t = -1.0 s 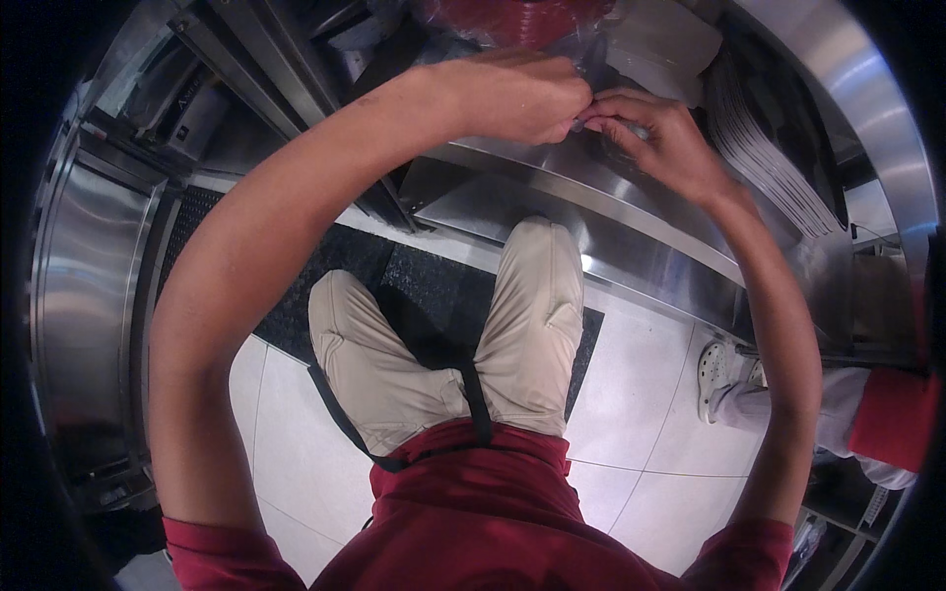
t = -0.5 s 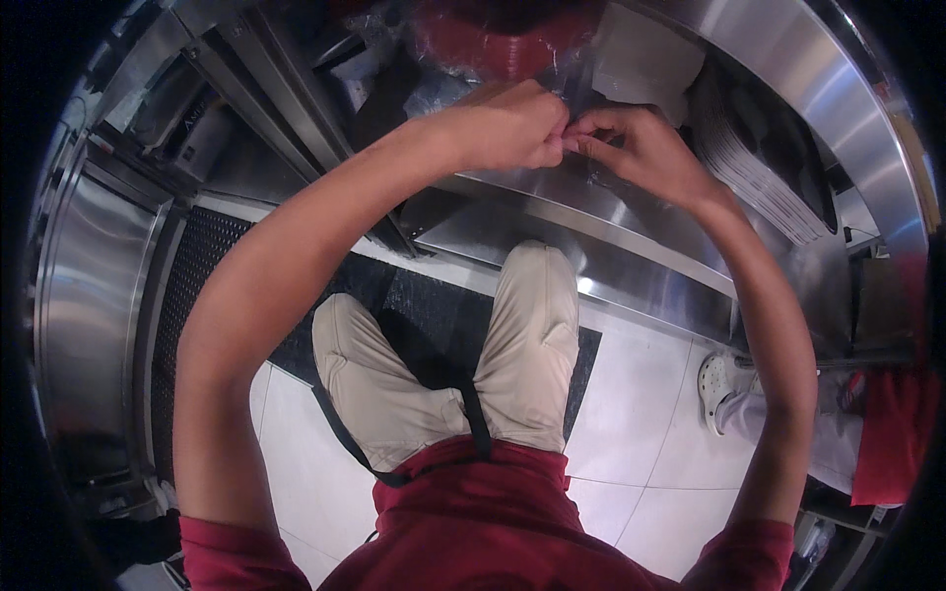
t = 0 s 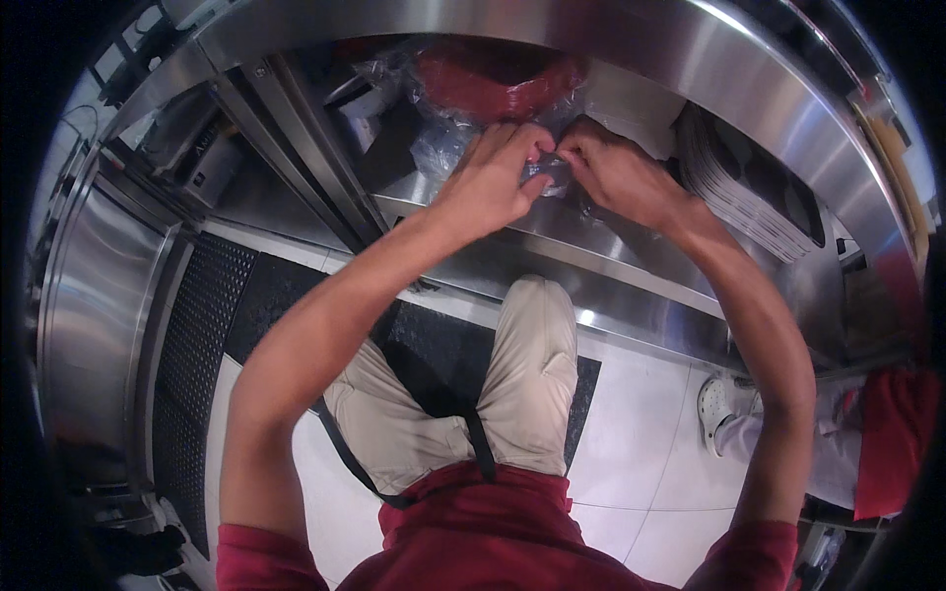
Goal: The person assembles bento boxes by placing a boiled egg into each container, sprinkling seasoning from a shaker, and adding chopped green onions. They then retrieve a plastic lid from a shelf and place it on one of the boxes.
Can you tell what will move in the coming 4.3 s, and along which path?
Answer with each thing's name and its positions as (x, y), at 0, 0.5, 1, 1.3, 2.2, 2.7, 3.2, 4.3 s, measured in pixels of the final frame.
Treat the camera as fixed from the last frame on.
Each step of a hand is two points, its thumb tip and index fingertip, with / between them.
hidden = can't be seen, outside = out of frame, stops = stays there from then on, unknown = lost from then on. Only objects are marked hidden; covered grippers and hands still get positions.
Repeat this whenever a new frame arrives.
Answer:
clear plastic lid: hidden (580, 161) (652, 217) (649, 243) (632, 205) (632, 205) (632, 205) hidden
left hand: (543, 181)/(546, 144) (540, 181)/(532, 119) (516, 160)/(519, 102) (532, 186)/(546, 132) (448, 128)/(420, 81) (476, 69)/(461, 60) (469, 85)/(458, 67) (606, 221)/(590, 215)
right hand: (569, 161)/(573, 153) (635, 172)/(627, 154) (750, 213)/(749, 202) (710, 304)/(709, 299) (589, 229)/(602, 184) (485, 191)/(511, 164) (475, 157)/(510, 156) (606, 284)/(597, 237)

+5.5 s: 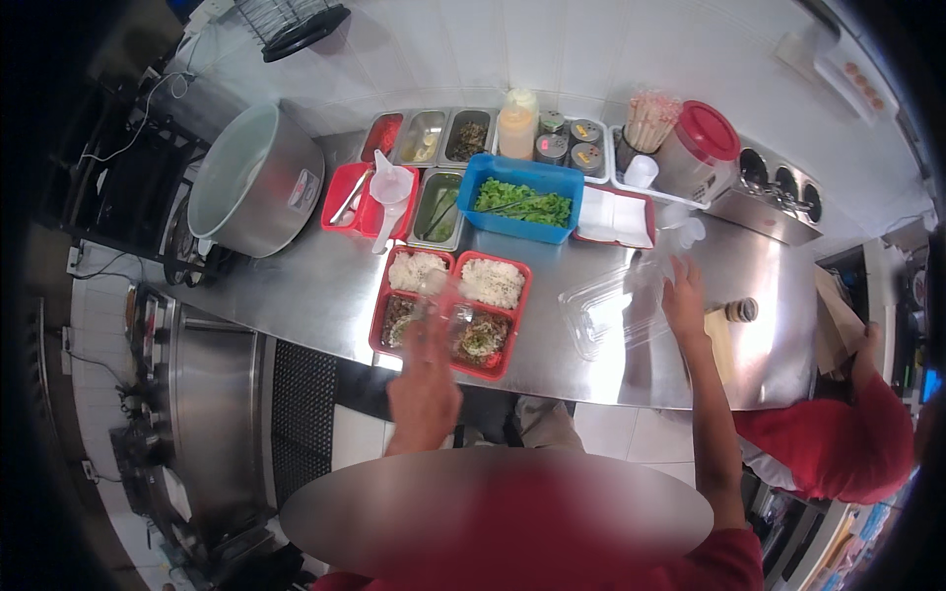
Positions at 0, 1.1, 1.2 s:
clear plastic lid: (613, 310) (623, 290) (623, 290)
clear plastic lid: (438, 310) (486, 312) (484, 313)
left hand: (435, 370)/(431, 313) (462, 332)/(452, 304) (459, 332)/(450, 306)
right hand: (665, 271)/(676, 251) (545, 275)/(545, 254) (546, 274)/(547, 253)

